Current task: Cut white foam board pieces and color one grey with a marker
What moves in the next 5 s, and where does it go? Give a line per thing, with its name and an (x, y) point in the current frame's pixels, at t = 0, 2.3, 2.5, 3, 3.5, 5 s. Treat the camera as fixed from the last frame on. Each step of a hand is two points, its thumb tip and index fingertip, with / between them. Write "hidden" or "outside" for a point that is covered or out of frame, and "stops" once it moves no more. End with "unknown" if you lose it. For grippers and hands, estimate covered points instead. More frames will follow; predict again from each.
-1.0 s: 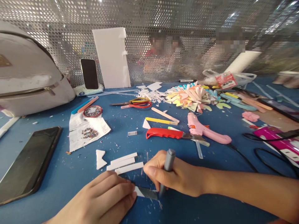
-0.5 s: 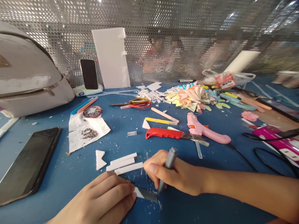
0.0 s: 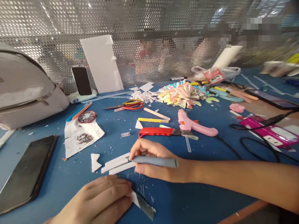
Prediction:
grey marker: (154, 161) (160, 179) (162, 181) (159, 179) (157, 177) (152, 176)
grey-colored foam strip: (143, 205) (131, 187) (130, 188) (131, 188) (131, 187) (135, 194)
left hand: (118, 208)/(135, 199) (118, 184)/(125, 188) (117, 184)/(124, 188) (118, 185)/(126, 188) (119, 184)/(126, 188) (117, 192)/(127, 190)
right hand: (135, 171)/(132, 161) (136, 179)/(147, 181) (137, 184)/(148, 184) (138, 190)/(148, 185) (137, 178)/(146, 180) (131, 174)/(141, 176)

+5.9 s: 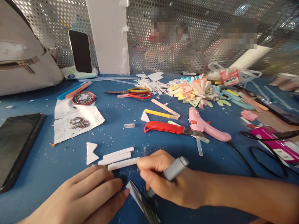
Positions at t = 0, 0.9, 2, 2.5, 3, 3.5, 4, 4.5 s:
grey marker: (167, 176) (168, 177) (167, 174) (167, 173) (168, 181) (168, 183) stops
right hand: (137, 179)/(157, 183) (136, 182)/(158, 187) (137, 176)/(152, 182) (136, 173)/(155, 182) (136, 182)/(158, 188) (137, 185)/(157, 188) (137, 192)/(156, 191) (136, 193)/(156, 191)

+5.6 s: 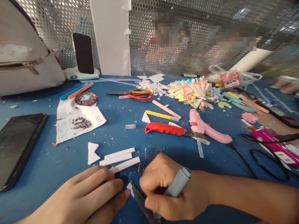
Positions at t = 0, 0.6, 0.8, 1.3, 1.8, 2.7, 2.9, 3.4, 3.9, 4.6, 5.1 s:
grey marker: (172, 192) (185, 204) (182, 202) (184, 202) (186, 200) (198, 207) (202, 222) (213, 207) (205, 192) (185, 196) (179, 207)
grey-colored foam strip: (143, 202) (142, 202) (142, 201) (142, 202) (142, 201) (155, 219) (150, 221) (141, 215) (136, 200) (135, 204) (131, 214)
left hand: (121, 199)/(131, 194) (122, 199)/(132, 195) (122, 199)/(132, 194) (121, 196)/(132, 194) (122, 196)/(132, 194) outside outside/(120, 219) outside/(139, 191) (118, 201)/(131, 181) (111, 189)/(123, 160) (111, 185)/(124, 158)
right hand: (142, 201)/(166, 198) (152, 219)/(173, 209) (151, 211)/(171, 204) (152, 207)/(170, 204) (151, 203)/(171, 199) outside/(147, 198) outside/(147, 212) (182, 204)/(161, 201) (170, 193)/(178, 193) (158, 208)/(168, 207) (153, 221)/(163, 217)

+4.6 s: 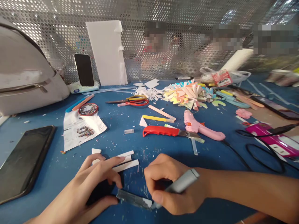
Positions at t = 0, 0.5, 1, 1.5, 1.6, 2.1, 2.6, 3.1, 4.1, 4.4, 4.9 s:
grey marker: (175, 188) (171, 197) (166, 197) (165, 200) (169, 205) (169, 200) (166, 195) (164, 194) (162, 201) (161, 203) (158, 198)
grey-colored foam strip: (135, 199) (130, 208) stops
right hand: (153, 199)/(161, 199) (148, 210)/(158, 207) (141, 217)/(154, 213) outside/(154, 220) outside/(156, 222) (139, 221)/(156, 214) (138, 219)/(156, 210) (138, 216)/(156, 208) outside/(148, 213) outside/(147, 218) (143, 203)/(143, 216)

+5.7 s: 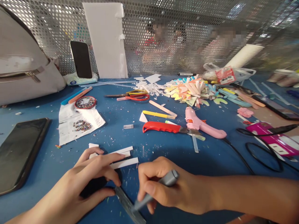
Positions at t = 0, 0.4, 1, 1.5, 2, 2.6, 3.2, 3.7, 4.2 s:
grey marker: (155, 190) (160, 194) (156, 190) (159, 194) (158, 191) (160, 195) (172, 204) (171, 201) (170, 197)
grey-colored foam strip: (129, 206) (129, 206) (128, 206) (128, 206) (129, 207) (129, 206) (119, 145) (118, 137) (117, 136)
bunch of three white foam strips: (123, 156) (123, 156) (123, 156) (123, 156) (123, 156) (123, 156) (123, 156) (123, 156) (122, 163)
left hand: (113, 183)/(122, 158) (113, 182)/(121, 157) (114, 181)/(123, 158) (112, 183)/(122, 158) (113, 183)/(123, 158) (112, 182)/(122, 157) (102, 141)/(105, 118) (103, 142)/(105, 122) (116, 168)/(115, 159)
right hand: (139, 191)/(148, 205) (138, 186)/(150, 203) (138, 186)/(148, 203) (139, 183)/(149, 202) (139, 178)/(148, 197) (140, 184)/(158, 205) (153, 177)/(164, 208) (151, 181)/(162, 208) (151, 181)/(163, 208)

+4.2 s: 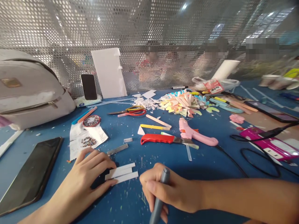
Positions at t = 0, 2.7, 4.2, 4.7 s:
grey marker: (159, 198) (162, 211) (157, 192) (162, 197)
bunch of three white foam strips: (122, 173) (126, 207) (130, 203) (129, 203)
left hand: (117, 178)/(116, 170) outside/(139, 179) (120, 196)/(131, 192) (120, 193)/(131, 190)
right hand: (142, 183)/(156, 210) outside (141, 187)/(151, 196) (145, 192)/(155, 198)

